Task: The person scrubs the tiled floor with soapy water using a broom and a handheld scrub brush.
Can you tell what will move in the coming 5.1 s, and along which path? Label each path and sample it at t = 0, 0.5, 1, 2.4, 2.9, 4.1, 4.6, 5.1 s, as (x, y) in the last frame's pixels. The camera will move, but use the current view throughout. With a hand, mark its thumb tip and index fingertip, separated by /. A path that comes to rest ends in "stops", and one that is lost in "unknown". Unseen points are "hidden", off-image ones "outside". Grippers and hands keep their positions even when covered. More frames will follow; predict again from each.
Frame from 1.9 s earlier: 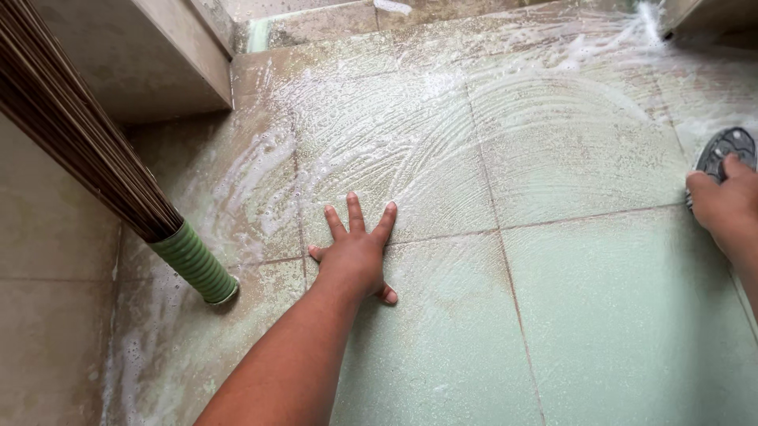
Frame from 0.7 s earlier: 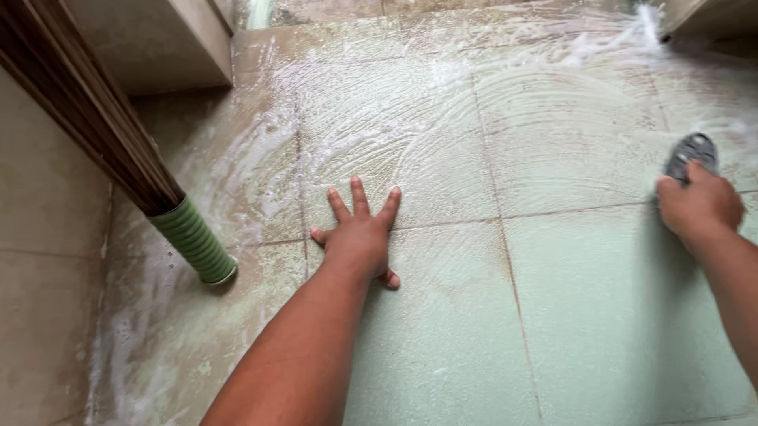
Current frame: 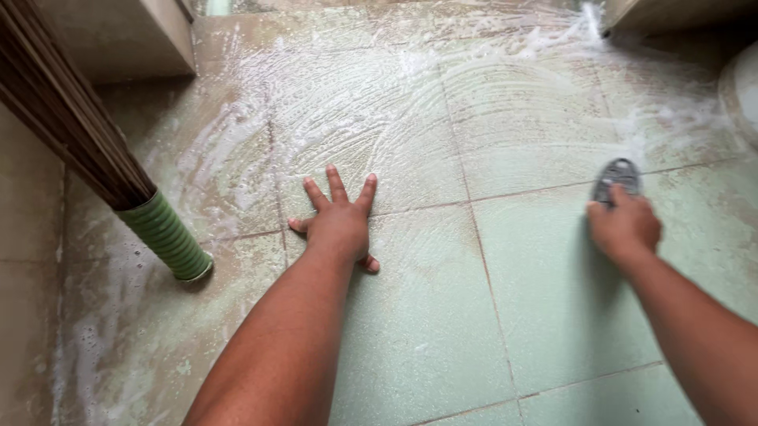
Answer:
dark gray oval scrub brush: (615, 193) (612, 167) (496, 192) (383, 380) (420, 265) (317, 366) (334, 257) (474, 194)
left hand: (381, 274)/(382, 174) (379, 273)/(376, 172) (382, 274)/(377, 176) (349, 289)/(372, 200) (278, 322)/(311, 225) (270, 321)/(299, 226) (277, 330)/(303, 230) (273, 329)/(305, 226)
right hand: (588, 202)/(617, 180) (587, 184)/(613, 161) (490, 225)/(500, 187) (389, 405)/(383, 377) (434, 301)/(419, 250) (342, 366)/(308, 341) (354, 284)/(333, 242) (452, 217)/(474, 180)

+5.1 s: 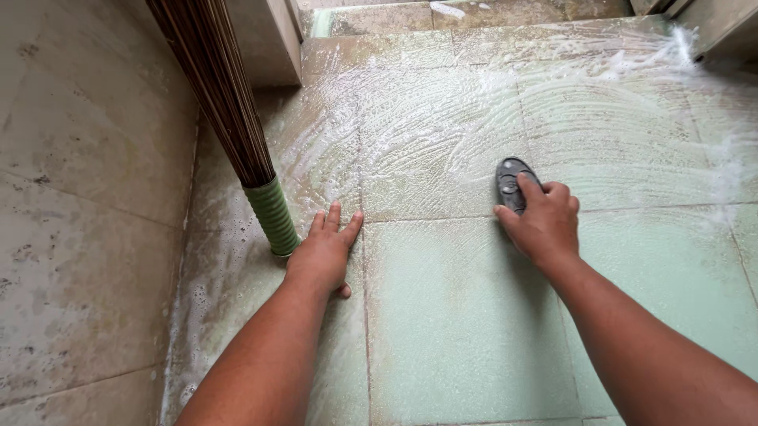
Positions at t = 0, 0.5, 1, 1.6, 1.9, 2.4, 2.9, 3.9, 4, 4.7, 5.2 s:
dark gray oval scrub brush: (519, 191) (508, 215) (469, 271) (436, 341) (694, 272) (737, 258) (652, 168) (533, 174) (453, 258) (567, 153) (570, 169)
left hand: (328, 294)/(361, 209) (334, 290)/(361, 205) (335, 280)/(363, 197) (370, 268)/(371, 177) (390, 257)/(412, 177) (381, 238)/(420, 157) (408, 229)/(422, 151) (411, 225)/(431, 146) (410, 225)/(427, 147) (411, 226)/(429, 147) (409, 234)/(430, 154)
right hand: (496, 211)/(521, 177) (491, 237)/(510, 203) (464, 308)/(465, 260) (447, 358)/(428, 331) (658, 276)/(706, 263) (669, 250)/(717, 238) (595, 188)/(627, 156) (520, 205)/(534, 165) (475, 269)/(466, 221) (539, 179)/(565, 140) (554, 194)/(575, 158)

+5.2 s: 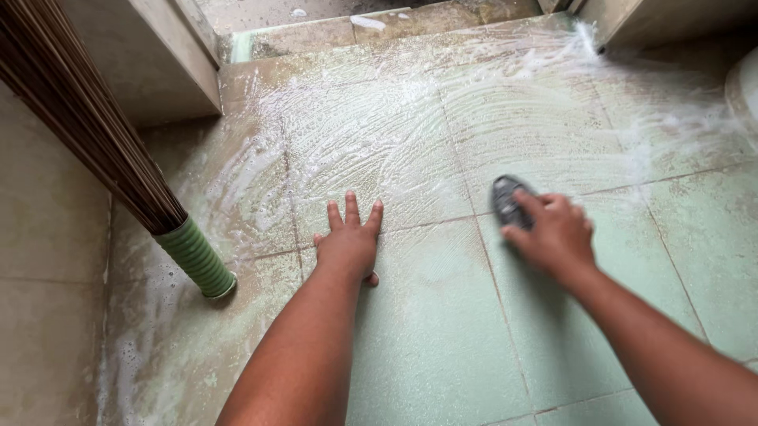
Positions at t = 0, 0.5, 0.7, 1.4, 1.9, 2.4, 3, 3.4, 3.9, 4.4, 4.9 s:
dark gray oval scrub brush: (515, 207) (481, 232) (444, 257) (448, 277) (435, 301) (342, 341) (350, 343) (355, 345) (478, 281) (579, 276) (463, 351)
left hand: (366, 288)/(380, 203) (369, 290)/(387, 204) (367, 291)/(383, 204) (351, 303)/(377, 224) (330, 328)/(352, 247) (354, 285)/(339, 258) (365, 277)/(340, 255) (360, 270)/(331, 252) (343, 324)/(335, 235) (340, 311)/(336, 226) (346, 310)/(331, 222)
right hand: (504, 232)/(518, 196) (478, 260)/(485, 221) (445, 289)/(440, 246) (448, 314)/(451, 264) (433, 335)/(436, 286) (353, 385)/(348, 338) outside/(271, 419) (364, 384)/(360, 335) (471, 310)/(486, 266) (549, 298)/(575, 254) (456, 372)/(464, 332)

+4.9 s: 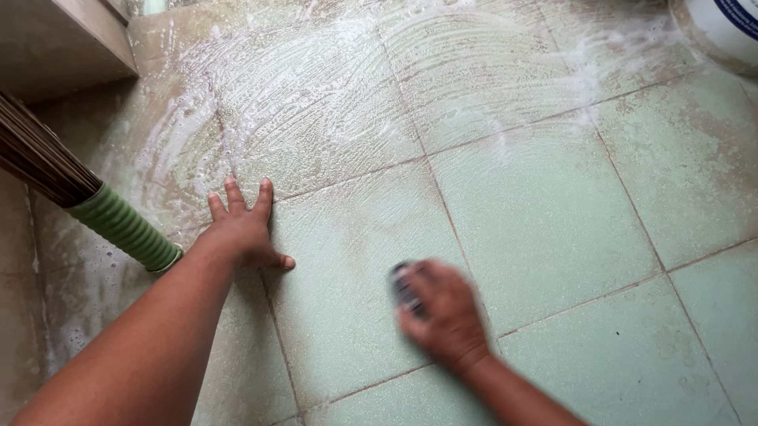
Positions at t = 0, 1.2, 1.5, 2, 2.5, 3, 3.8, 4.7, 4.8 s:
dark gray oval scrub brush: (413, 293) (354, 287) (448, 199) (506, 133) (326, 244) (445, 180) (417, 175) (312, 238) (396, 173)
left hand: (292, 270)/(265, 182) (288, 277)/(270, 183) (284, 282)/(269, 188) (280, 280)/(268, 182) (287, 269)/(277, 177) (284, 284)/(278, 185) (289, 279)/(280, 181) (292, 266)/(285, 175) (294, 275)/(284, 177)
right hand: (409, 315)/(413, 275) (353, 312)/(347, 271) (431, 210)/(449, 177) (484, 140)/(507, 108) (329, 273)/(317, 230) (430, 201)/(447, 163) (406, 199)/(418, 157) (333, 266)/(315, 221) (400, 205)/(398, 163)

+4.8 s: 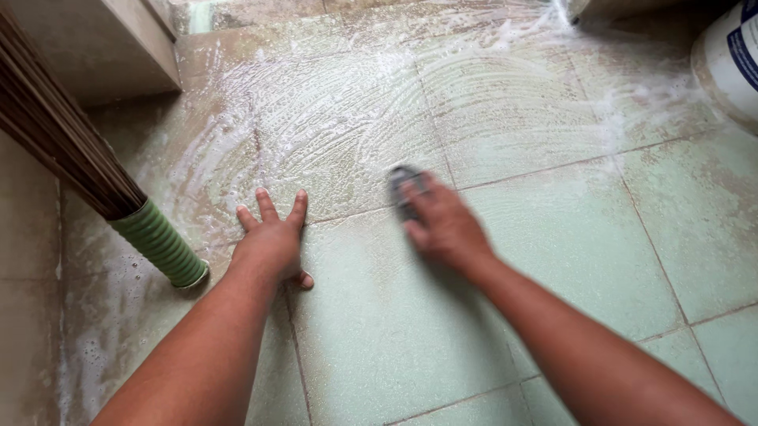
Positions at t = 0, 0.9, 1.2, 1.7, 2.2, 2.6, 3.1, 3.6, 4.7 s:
dark gray oval scrub brush: (411, 196) (584, 166) (535, 154) (555, 123) (318, 102) (442, 54) (303, 81) (542, 78) hidden
left hand: (306, 291)/(302, 193) (319, 264)/(302, 176) (317, 258)/(316, 169) (327, 260)/(315, 169) (320, 244)/(320, 174) (323, 229)/(322, 178) (320, 239)/(318, 177) (317, 263)/(318, 164) (329, 252)/(327, 151)
right hand: (413, 228)/(414, 186) (553, 182)/(588, 149) (510, 176)/(540, 143) (533, 141)/(559, 114) (319, 133)/(311, 97) (429, 79)/(440, 52) (306, 83)/(326, 79) (520, 97)/(542, 66) unknown

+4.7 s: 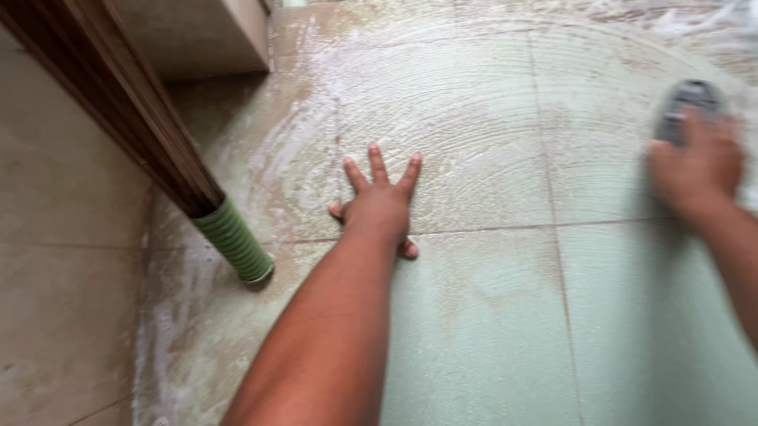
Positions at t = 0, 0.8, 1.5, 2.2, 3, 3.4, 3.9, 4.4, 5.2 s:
dark gray oval scrub brush: hidden (538, 139) (519, 194) (567, 161) (571, 224) (568, 224) (579, 226) (590, 221) (577, 229)
left hand: (414, 263)/(428, 154) (412, 254)/(416, 153) (402, 252)/(400, 160) (362, 235)/(348, 141) (389, 218)/(372, 120) (392, 214)/(375, 119) (387, 207)/(369, 116) (372, 198)/(352, 111) (388, 218)/(366, 120)

